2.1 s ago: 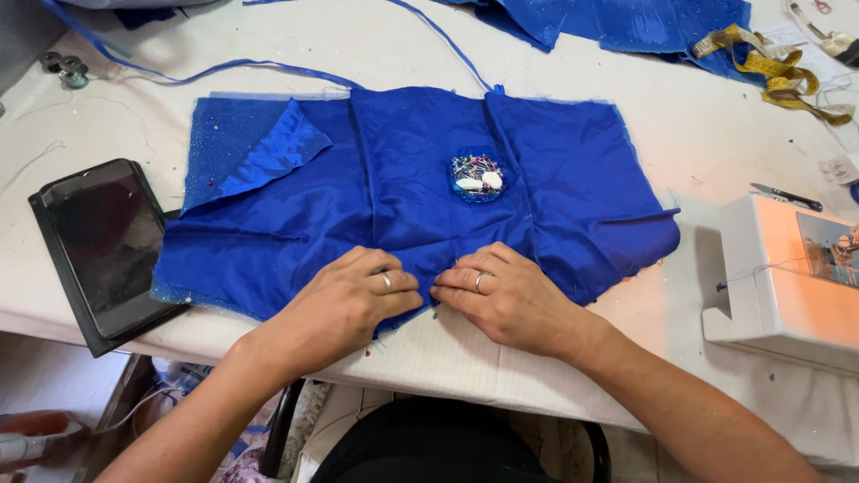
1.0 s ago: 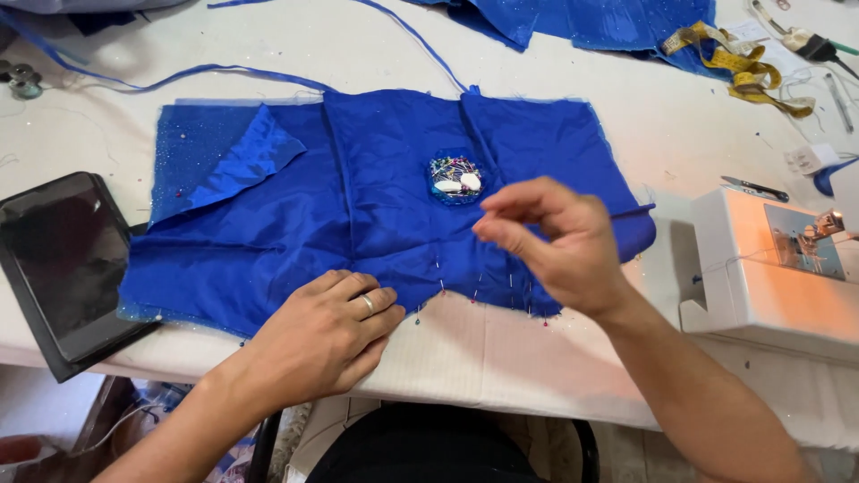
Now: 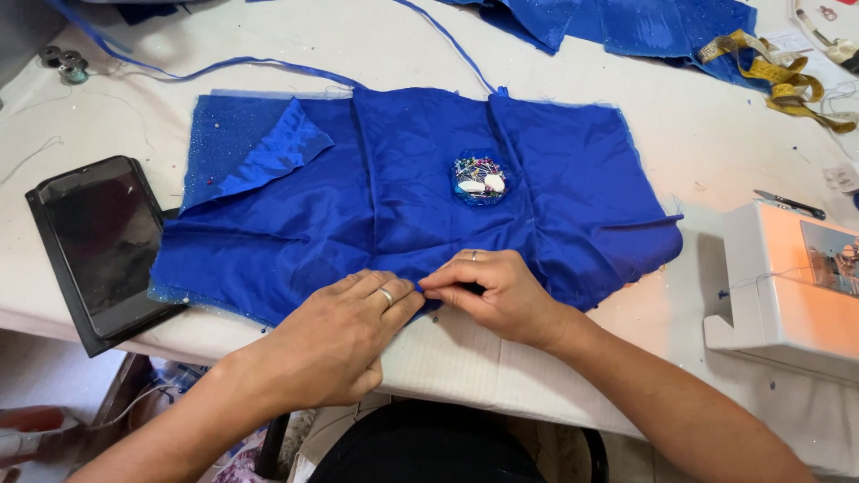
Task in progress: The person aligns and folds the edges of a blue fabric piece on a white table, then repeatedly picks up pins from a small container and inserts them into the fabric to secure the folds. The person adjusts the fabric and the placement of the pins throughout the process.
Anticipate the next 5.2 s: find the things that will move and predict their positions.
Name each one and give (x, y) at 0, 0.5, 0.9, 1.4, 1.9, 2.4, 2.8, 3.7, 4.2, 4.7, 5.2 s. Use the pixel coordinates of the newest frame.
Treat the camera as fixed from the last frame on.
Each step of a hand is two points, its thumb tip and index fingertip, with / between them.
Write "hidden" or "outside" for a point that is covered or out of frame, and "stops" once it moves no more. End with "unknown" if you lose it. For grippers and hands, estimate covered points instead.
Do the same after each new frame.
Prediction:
sewing pin: (420, 284) (420, 283) (423, 291) (428, 301) (433, 311) (426, 307) hidden hidden hidden hidden hidden
left hand: (378, 356)/(420, 301) (398, 311)/(419, 294) (410, 301)/(417, 295) (416, 289)/(410, 305) (420, 286)/(406, 305) (419, 285)/(404, 308) (383, 312)/(398, 289) (368, 331)/(389, 293) (370, 299)/(378, 278) (373, 282)/(378, 259) (376, 275)/(382, 258)
right hand: (431, 292)/(421, 284) (433, 288)/(421, 280) (433, 288)/(425, 276) (433, 288)/(431, 281) (437, 321)/(440, 314) (429, 312)/(435, 303) (483, 177)/(480, 172) (471, 168)/(471, 168) (471, 171)/(460, 172) (394, 282)/(401, 269) (395, 280)/(400, 268)

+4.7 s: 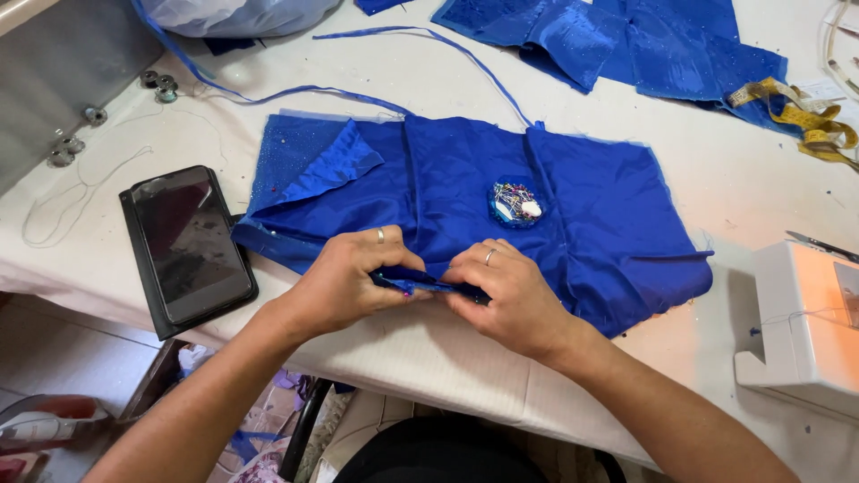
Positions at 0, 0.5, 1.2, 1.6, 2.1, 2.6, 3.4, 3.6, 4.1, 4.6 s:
sewing pin: hidden hidden (473, 254) (458, 264) (445, 263) (437, 268) (444, 262) (437, 269) hidden hidden
left hand: (419, 293)/(425, 271) (423, 286)/(429, 271) (431, 271)/(430, 269) (427, 271)/(423, 268) (425, 268)/(420, 268) (424, 267)/(420, 266) (425, 272)/(421, 270) (425, 275)/(421, 273) (418, 295)/(414, 285) (465, 308)/(461, 294)
right hand: (438, 294)/(445, 282) (441, 291)/(447, 280) (485, 254)/(493, 245) (466, 264)/(472, 261) (455, 263)/(461, 265) (439, 273)/(442, 277) (448, 252)/(447, 250) (442, 262)/(443, 260) (490, 302)/(486, 257) (582, 302)/(580, 281)

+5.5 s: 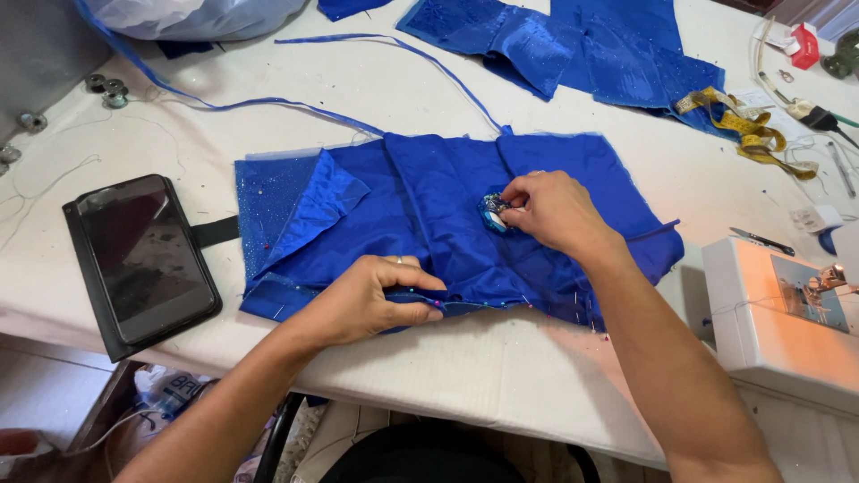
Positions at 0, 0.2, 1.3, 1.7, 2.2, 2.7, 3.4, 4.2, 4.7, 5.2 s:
sewing pin: hidden hidden (490, 218) (448, 264) stops
left hand: (435, 317)/(449, 296) (433, 310)/(447, 292) (434, 275)/(444, 264) (435, 271)/(442, 264) (428, 264)/(440, 269) (431, 279)/(443, 269) (430, 272)/(437, 269) (434, 276)/(447, 270) (436, 284)/(443, 280) (438, 284)/(444, 275)
right hand: (507, 211)/(507, 204) (503, 210)/(503, 203) (497, 214)/(499, 202) (464, 267)/(468, 264) (460, 270)/(464, 268) (460, 269)/(465, 267) (451, 279)/(453, 282) (456, 258)/(452, 255) (447, 261)/(439, 263) (451, 257)/(442, 261)

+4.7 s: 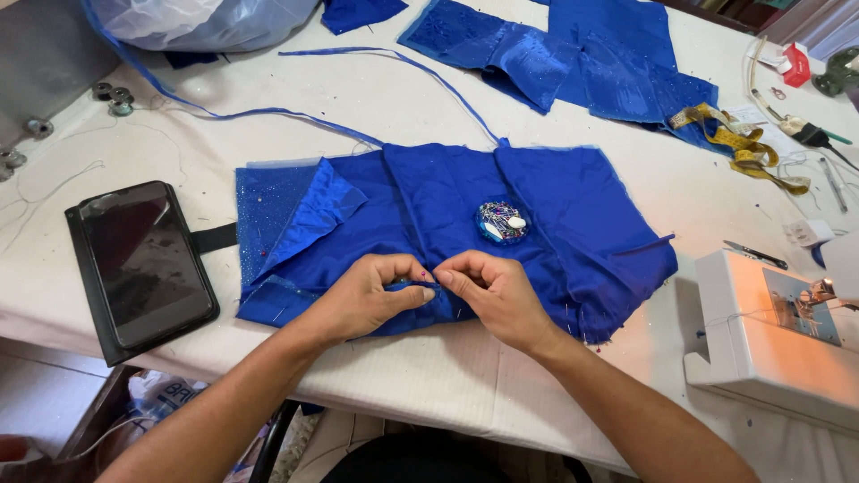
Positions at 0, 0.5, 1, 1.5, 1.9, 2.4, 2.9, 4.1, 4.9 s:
sewing pin: hidden hidden hidden hidden hidden (507, 192) (437, 265) (395, 283) (403, 278)
left hand: (429, 293)/(436, 289) (432, 294)/(437, 285) (430, 296)/(435, 287) (428, 301)/(433, 291) (417, 318)/(425, 304) (400, 311)/(410, 301) (404, 311)/(412, 296) (405, 296)/(409, 292) (398, 307)/(405, 299)
right hand: (440, 270)/(433, 272) (444, 267)/(436, 271) (439, 281)/(434, 287) (453, 288)/(449, 252) (502, 217)/(503, 214) (510, 195)/(509, 187) (446, 264)/(440, 252) (405, 284)/(400, 286) (408, 269)/(402, 265)

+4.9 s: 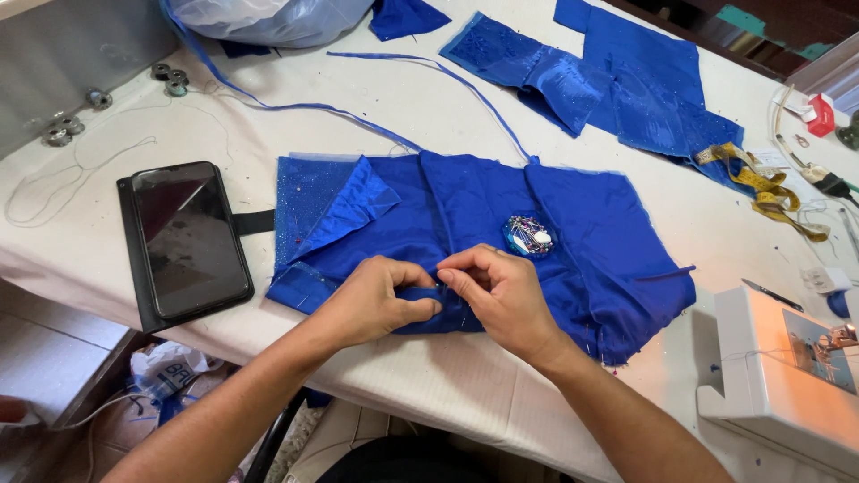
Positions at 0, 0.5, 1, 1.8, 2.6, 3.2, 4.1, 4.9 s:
blue satin fabric piece with straps: (481, 243) (480, 243) (482, 244) (525, 233) (552, 242) (557, 248) (545, 248) (539, 252)
small blue pin container: (529, 236) (529, 236) (529, 236) (529, 236) (609, 246) (599, 385) stops
left hand: (429, 307)/(435, 301) (434, 313)/(438, 305) (424, 310)/(434, 299) (430, 299)/(432, 283) (422, 300)/(431, 289) (414, 298)/(419, 276) (385, 304)/(394, 294) (403, 288)/(401, 282)
right hand: (444, 271)/(439, 267) (445, 271)/(440, 272) (461, 323)/(461, 260) (631, 310)/(616, 287) (612, 276)/(615, 271) (564, 383)/(567, 344) (429, 305)/(428, 300) (435, 289)/(433, 285)

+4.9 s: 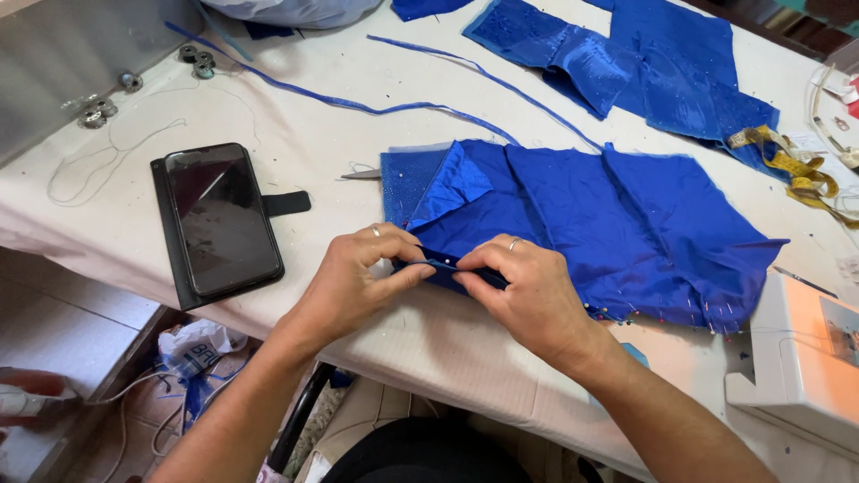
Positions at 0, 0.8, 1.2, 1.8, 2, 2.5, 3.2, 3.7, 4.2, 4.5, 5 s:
blue satin fabric piece with straps: (570, 235) (575, 230) (585, 228) (595, 228) (592, 226) (582, 223) (581, 220) (579, 222) (575, 224) stops
sewing pin: hidden hidden hidden hidden hidden hidden hidden hidden (542, 367) (539, 341) (537, 258)
left hand: (430, 270)/(428, 265) (428, 258)/(422, 251) (467, 287)/(474, 226) (534, 287)/(538, 276) (532, 285)/(540, 275) (528, 286)/(537, 276) (527, 281)/(531, 269) (524, 280)/(530, 269) (529, 275)/(524, 275) (528, 274)/(524, 273) (517, 273)/(526, 267)
right hand: (461, 272)/(460, 268) (526, 304)/(523, 267) (550, 293)/(549, 276) (549, 293)/(551, 275) (552, 289)/(553, 275) (594, 280)/(591, 266) (617, 364)/(620, 360) (643, 354)/(653, 364) (559, 380)/(544, 367) (550, 354)/(542, 340) (545, 252)/(545, 246)

